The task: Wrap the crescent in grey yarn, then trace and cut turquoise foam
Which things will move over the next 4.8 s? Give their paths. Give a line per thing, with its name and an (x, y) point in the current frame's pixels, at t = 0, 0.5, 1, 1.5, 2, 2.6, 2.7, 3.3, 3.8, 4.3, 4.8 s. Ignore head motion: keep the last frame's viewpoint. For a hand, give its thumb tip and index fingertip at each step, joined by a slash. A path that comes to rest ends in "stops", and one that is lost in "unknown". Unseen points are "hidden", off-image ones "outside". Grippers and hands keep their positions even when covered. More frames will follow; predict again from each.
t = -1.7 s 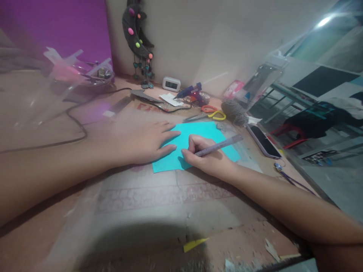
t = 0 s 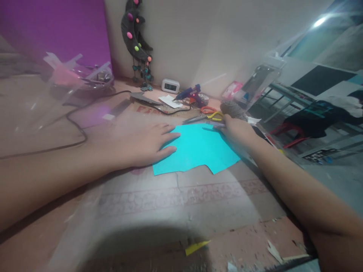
purple mechanical pencil: (220, 127) (209, 138) (179, 152) (178, 160) (182, 157) (179, 161) (179, 154) (181, 161) (182, 162) (180, 160) (245, 113)
right hand: (217, 126)/(220, 122) (194, 150)/(198, 148) (189, 159)/(187, 161) (188, 160)/(185, 162) (191, 158)/(189, 160) (189, 161)/(186, 163) (191, 154)/(189, 156) (187, 166)/(186, 166) (189, 163)/(188, 164) (189, 158)/(187, 159) (207, 125)/(214, 144)

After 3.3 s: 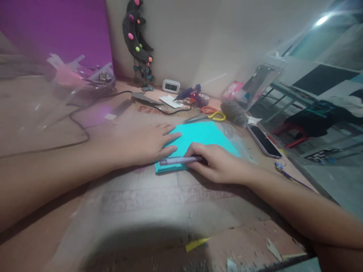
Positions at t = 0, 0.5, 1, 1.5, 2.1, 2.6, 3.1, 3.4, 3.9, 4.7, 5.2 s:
purple mechanical pencil: (181, 160) (183, 161) (181, 159) (245, 112) (226, 145) (222, 140) (220, 141) (221, 140) (218, 141) (222, 142) (219, 144)
right hand: (188, 165)/(187, 164) (190, 162)/(188, 163) (190, 157)/(187, 158) (208, 125)/(214, 143) (185, 147)/(195, 149) (191, 147)/(202, 149) (190, 146)/(201, 149) (187, 146)/(200, 149) (185, 148)/(199, 151) (189, 149)/(201, 152) (185, 150)/(198, 153)

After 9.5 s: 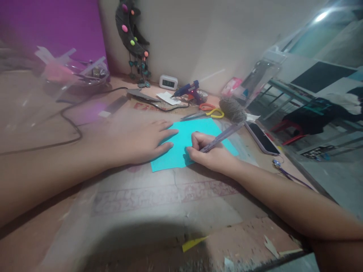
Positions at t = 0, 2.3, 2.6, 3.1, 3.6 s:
purple mechanical pencil: (221, 138) (236, 98) (181, 140) (134, 134) (150, 142)
right hand: (188, 149)/(201, 152) (222, 110)/(219, 113) (194, 156)/(190, 148) (180, 176)/(173, 165) (161, 191)/(173, 177)

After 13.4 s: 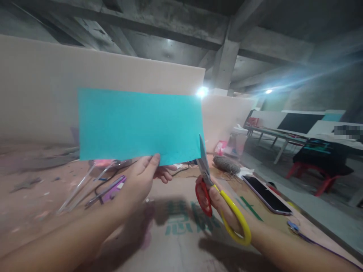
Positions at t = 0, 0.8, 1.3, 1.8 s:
turquoise foam sheet: (143, 127) (146, 122) (158, 111) (166, 110)
red and yellow scissors: (209, 182) (210, 184) (207, 190) (200, 195)
left hand: (167, 152)/(165, 169) (169, 153)/(166, 168) (158, 143)/(148, 157) (148, 139)/(143, 148)
right hand: (208, 188)/(199, 193) (208, 188)/(199, 189) (203, 196)/(197, 196) (195, 205)/(193, 204)

